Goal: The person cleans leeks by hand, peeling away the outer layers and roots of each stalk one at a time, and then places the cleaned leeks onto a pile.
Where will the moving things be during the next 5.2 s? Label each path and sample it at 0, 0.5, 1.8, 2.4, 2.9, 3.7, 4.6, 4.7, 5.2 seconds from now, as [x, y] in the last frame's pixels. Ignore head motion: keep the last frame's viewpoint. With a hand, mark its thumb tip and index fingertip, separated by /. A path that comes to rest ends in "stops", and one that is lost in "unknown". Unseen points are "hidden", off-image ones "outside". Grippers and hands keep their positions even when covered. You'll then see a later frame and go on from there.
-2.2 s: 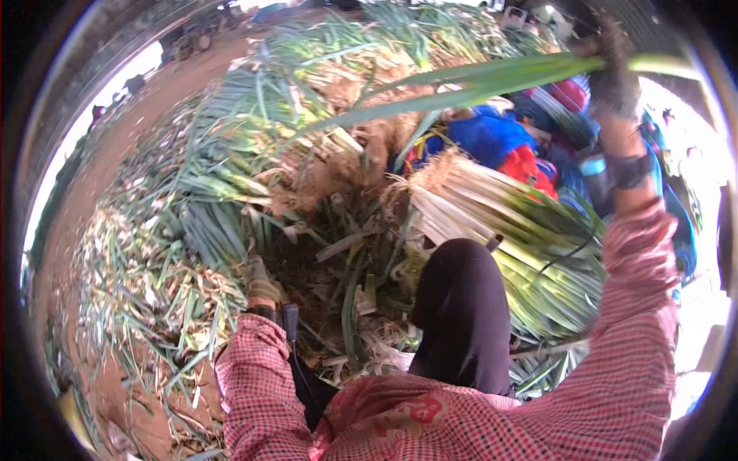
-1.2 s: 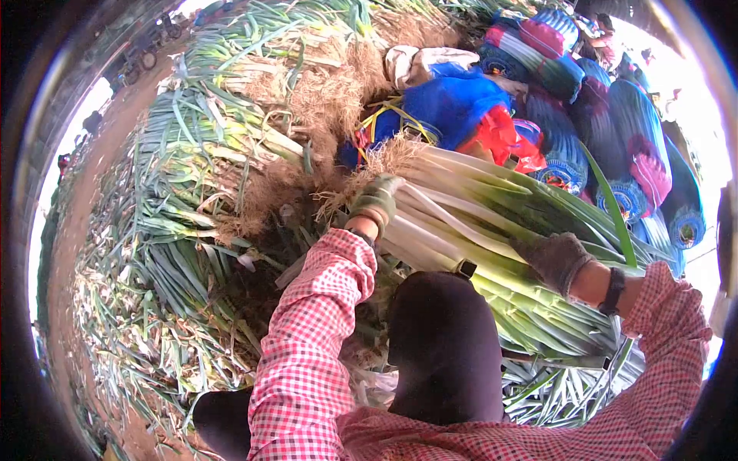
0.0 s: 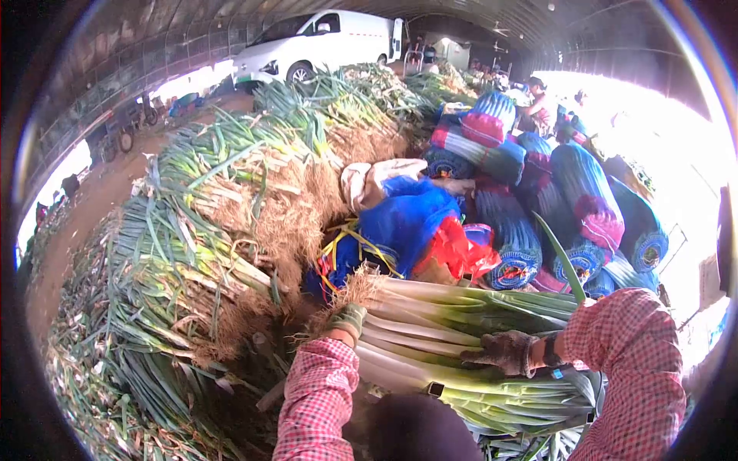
left hand: [362, 319]/[364, 308] [206, 433]/[199, 411] outside outside outside/[141, 456] outside unknown
right hand: [494, 365]/[463, 359] [485, 349]/[468, 358] outside outside outside outside outside outside/[347, 454] outside

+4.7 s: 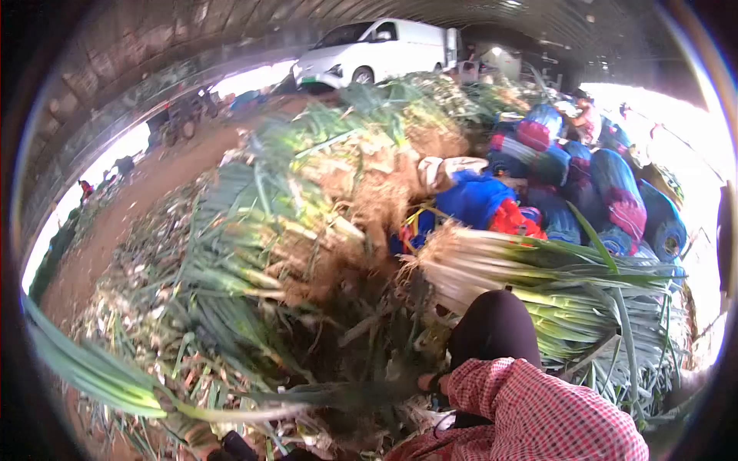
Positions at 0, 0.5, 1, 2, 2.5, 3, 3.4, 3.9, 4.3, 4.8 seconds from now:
leek with white stalk and green leaves: [173, 406] [177, 396] [186, 391] [181, 415] [193, 432] [196, 426] [187, 403] [210, 367] [210, 365] [203, 381]
pale strip of leek skin: hidden hidden hidden [365, 376] [416, 405] [472, 384] [374, 381] stops
left hand: [156, 391]/[157, 382] [171, 386]/[175, 361] [190, 372]/[184, 343] [158, 379]/[166, 382] [162, 399]/[167, 403] [166, 422]/[168, 417] [154, 402]/[161, 396] [164, 373]/[163, 361] [157, 372]/[161, 367] [153, 389]/[162, 393]
right hand: [420, 390]/[417, 383] [263, 387]/[247, 361] [264, 401]/[254, 380] [345, 400]/[330, 378] [435, 426]/[435, 417] [520, 396]/[510, 391] [363, 380]/[352, 360] [327, 351]/[323, 342] [332, 316]/[334, 317] [359, 276]/[357, 289]

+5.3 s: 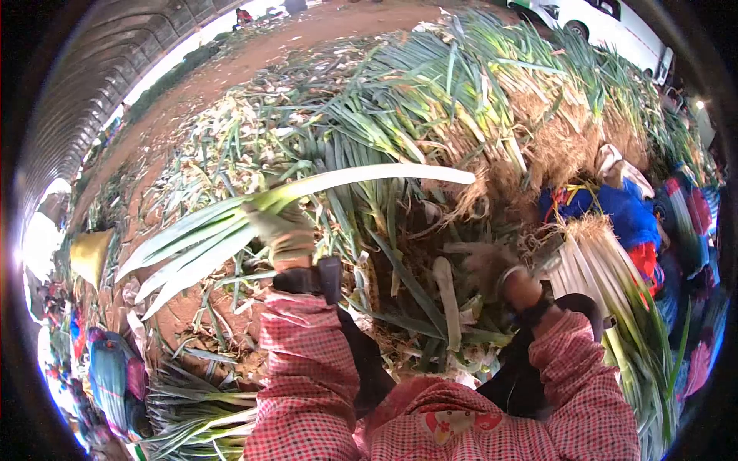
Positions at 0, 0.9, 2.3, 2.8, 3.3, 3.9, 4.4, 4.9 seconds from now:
leek with white stalk and green leaves: [277, 198] [658, 146] [154, 437] [204, 430] [195, 444] hidden hidden hidden
left hand: [242, 200]/[261, 186] [467, 233]/[470, 229] [145, 441]/[146, 431] [179, 440]/[173, 439] [253, 291]/[250, 279] [225, 365]/[225, 357] [299, 216]/[305, 215] [294, 210]/[295, 205]
right hand: [467, 272]/[462, 268] [655, 204]/[653, 199] [450, 291]/[441, 297] [476, 327]/[470, 327] [480, 336]/[476, 336] [455, 347]/[453, 341] [389, 310]/[390, 306] [362, 307]/[382, 292]

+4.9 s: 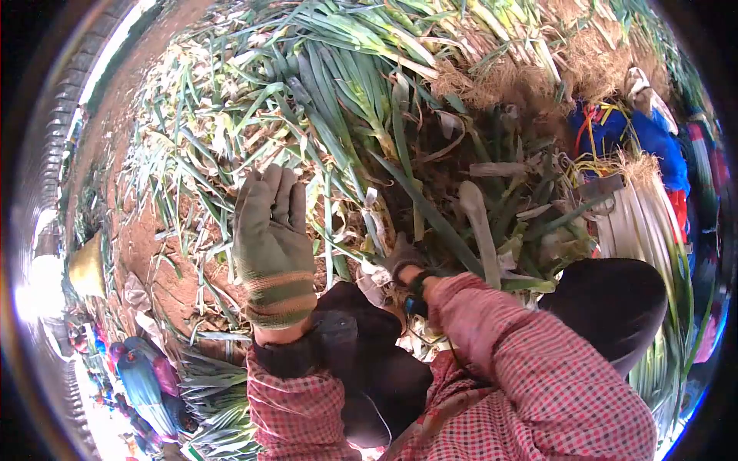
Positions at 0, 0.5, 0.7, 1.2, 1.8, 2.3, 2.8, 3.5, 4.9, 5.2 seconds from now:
leek with white stalk and green leaves: [363, 196] [413, 174] [420, 191] [405, 175] [376, 226] [414, 207] [405, 201] [233, 290] [233, 204] [300, 174]
left hand: [255, 187]/[257, 173] [281, 175]/[288, 168] [340, 147]/[350, 145] [365, 146]/[389, 109] [326, 336]/[405, 151] [389, 184]/[392, 155] [376, 144]/[389, 138] [162, 234]/[186, 232] [177, 262]/[185, 219] [251, 190]/[276, 152]
right hand: [379, 259]/[401, 235] [479, 284]/[474, 256] [533, 341]/[549, 300] [449, 287]/[490, 215] [437, 264]/[400, 246] [448, 237]/[460, 206] [460, 225]/[466, 191] [651, 356]/[605, 336] [528, 257]/[525, 237] [345, 247]/[349, 202]

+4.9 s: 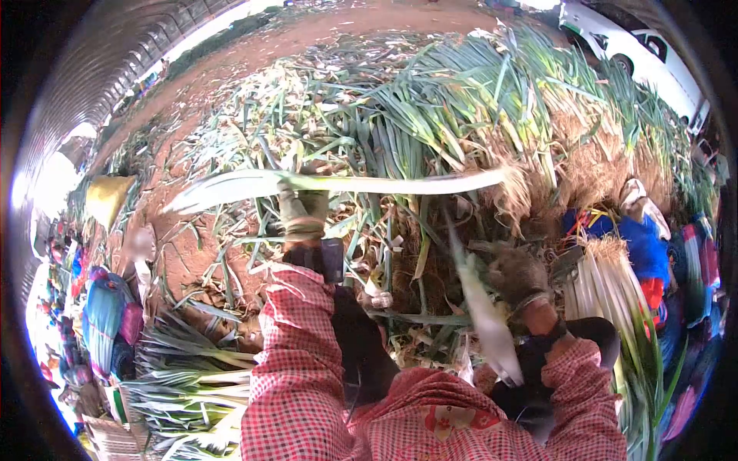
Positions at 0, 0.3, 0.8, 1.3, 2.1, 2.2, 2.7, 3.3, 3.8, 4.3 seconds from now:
leek with white stalk and green leaves: [317, 183] [371, 175] [396, 198] [420, 205] [389, 170] [384, 165] [401, 158] [477, 175] [471, 181] [475, 175]
left hand: [281, 183]/[296, 167] [357, 163]/[371, 156] [387, 165]/[405, 161] [395, 176]/[419, 164] [389, 151]/[389, 148] [378, 142]/[372, 140] [392, 132]/[392, 123] [477, 157]/[482, 145] [481, 154]/[506, 149] [440, 140]/[470, 139]
right hand: [491, 273]/[491, 260] [394, 195]/[403, 176] [397, 198]/[399, 197] [422, 207]/[423, 200] [461, 234]/[458, 226] [495, 223]/[492, 217] [508, 223]/[511, 212] [499, 210]/[506, 206] [504, 227]/[506, 222] [539, 197]/[538, 187]

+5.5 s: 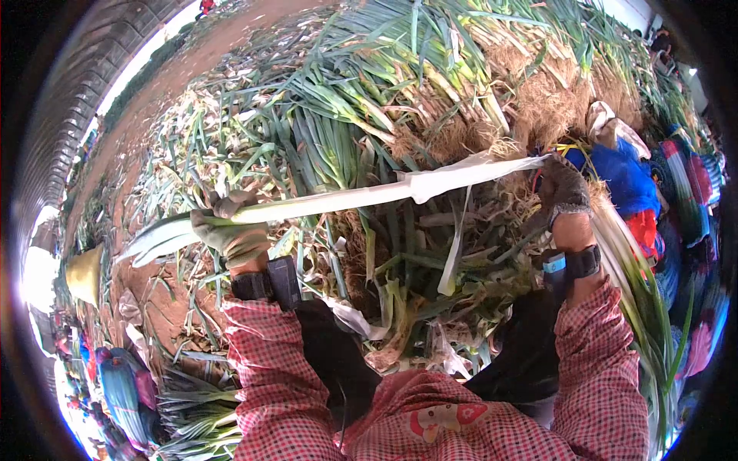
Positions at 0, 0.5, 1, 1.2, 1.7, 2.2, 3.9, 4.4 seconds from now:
leek with white stalk and green leaves: [259, 213] [233, 241] [233, 257] [231, 262] [234, 254] [220, 245] hidden [651, 321]
left hand: [190, 212]/[214, 205] [168, 238]/[181, 230] [157, 248]/[179, 226] [156, 257]/[171, 235] [149, 259]/[164, 243] [156, 253]/[166, 237] [441, 247]/[442, 248] [549, 224]/[551, 214]
right hand: [550, 166]/[546, 162] [574, 169]/[578, 167] [399, 278]/[396, 255] [398, 265]/[398, 256] [476, 211]/[487, 208] [471, 193]/[438, 188] unknown

